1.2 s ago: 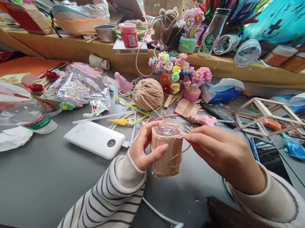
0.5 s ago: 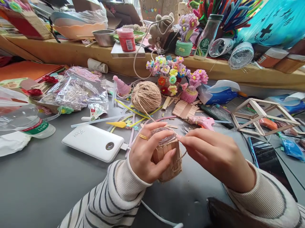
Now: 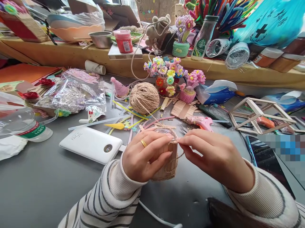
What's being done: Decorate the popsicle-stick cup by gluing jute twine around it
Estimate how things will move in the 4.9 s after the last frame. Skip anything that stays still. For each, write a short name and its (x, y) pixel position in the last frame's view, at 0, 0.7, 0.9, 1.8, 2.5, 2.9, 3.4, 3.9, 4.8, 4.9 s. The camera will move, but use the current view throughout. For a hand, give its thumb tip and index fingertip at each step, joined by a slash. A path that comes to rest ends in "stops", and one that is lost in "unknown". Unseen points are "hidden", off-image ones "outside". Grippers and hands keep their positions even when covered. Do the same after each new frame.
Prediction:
popsicle-stick cup: (167, 158) (166, 158) (166, 157) (163, 157) (162, 158) (159, 157) (156, 158) (154, 158) (162, 155) (162, 154)
length of jute twine: (178, 147) (179, 147) (179, 145) (177, 145) (175, 145) (176, 136) (174, 140) (174, 140) (187, 134) (187, 132)
left hand: (167, 150)/(173, 140) (165, 151)/(172, 145) (164, 151)/(172, 146) (162, 153)/(167, 149) (157, 150)/(170, 145) (149, 149)/(162, 143) (144, 150)/(158, 145) (141, 151)/(157, 148) (161, 142)/(160, 127) (157, 140)/(158, 127)
right hand: (182, 143)/(180, 144) (185, 140)/(181, 144) (185, 140)/(180, 144) (183, 142)/(180, 146) (182, 141)/(179, 141) (185, 134)/(182, 135) (183, 138)/(181, 142) (182, 140)/(179, 144) (196, 134)/(199, 134) (196, 129)/(198, 129)

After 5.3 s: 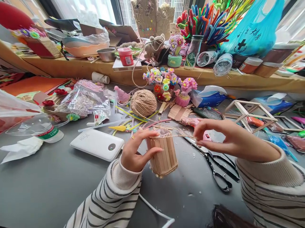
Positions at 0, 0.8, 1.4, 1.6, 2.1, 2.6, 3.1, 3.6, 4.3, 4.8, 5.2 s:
popsicle-stick cup: (163, 153) (164, 152) (159, 135) stops
length of jute twine: (180, 136) (180, 140) (176, 142) (174, 141) (176, 143) (179, 144) (181, 141) stops
pink hot glue gun: (200, 128) (200, 128) (200, 128) (200, 128) (200, 128) (200, 128) (199, 123) (200, 121) (212, 113) (217, 107) (219, 105)
left hand: (161, 148)/(158, 134) (161, 145)/(164, 133) (163, 142)/(166, 134) (166, 144)/(162, 128) (163, 142)/(150, 118) (167, 140)/(150, 116) (172, 142)/(163, 122) (162, 144)/(160, 127) (161, 143)/(159, 128) (149, 135)/(147, 119) (168, 137)/(172, 128)
right hand: (197, 143)/(196, 142) (184, 150)/(188, 156) (188, 168)/(182, 156) (188, 169)/(179, 148) (192, 174)/(181, 159) (194, 186)/(178, 160) (192, 128)/(199, 131) (197, 124)/(204, 124) (203, 121)/(213, 119) (209, 113)/(214, 117) (219, 102)/(213, 110)

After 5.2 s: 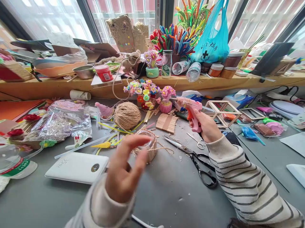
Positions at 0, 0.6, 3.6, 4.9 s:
pink hot glue gun: (191, 110) (182, 114) (184, 117) (189, 123)
left hand: (146, 149)/(150, 140) (190, 139)/(186, 138) (192, 145)/(190, 143) (184, 164)/(182, 160)
right hand: (191, 108)/(190, 114) (185, 116)/(177, 113) (191, 108)/(185, 114) (180, 125)/(185, 130)

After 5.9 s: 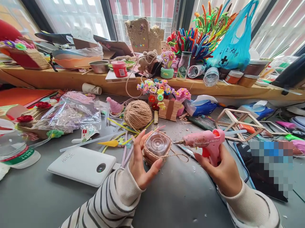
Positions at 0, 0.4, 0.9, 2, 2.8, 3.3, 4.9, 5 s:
length of jute twine: (176, 155) (175, 157) (171, 159) (167, 161) (167, 160) (168, 160) (173, 160) (173, 160)
pink hot glue gun: (208, 141) (207, 147) (208, 150) (214, 154) (216, 155) (216, 155) hidden hidden
right hand: (195, 152)/(204, 150) (199, 151)/(208, 155) (201, 153)/(210, 159) (204, 160)/(210, 159) (208, 160)/(209, 160) (208, 158)/(210, 150) unknown

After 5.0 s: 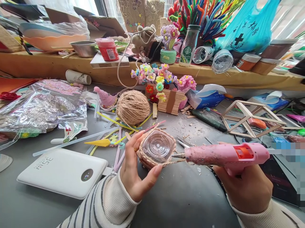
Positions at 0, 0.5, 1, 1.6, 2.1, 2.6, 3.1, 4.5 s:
length of jute twine: (174, 162) (176, 162) (179, 161) (179, 161) (179, 161) (179, 161) (179, 161) (181, 159)
pink hot glue gun: hidden (230, 154) (231, 153) (231, 151) (231, 151) (230, 149) (229, 149) (212, 127)

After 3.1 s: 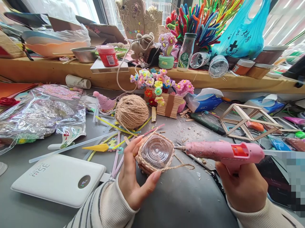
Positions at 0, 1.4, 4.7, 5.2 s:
pink hot glue gun: (227, 153) (208, 130) (196, 134) (196, 134)
right hand: (219, 159)/(220, 147) (204, 129)/(204, 143) unknown

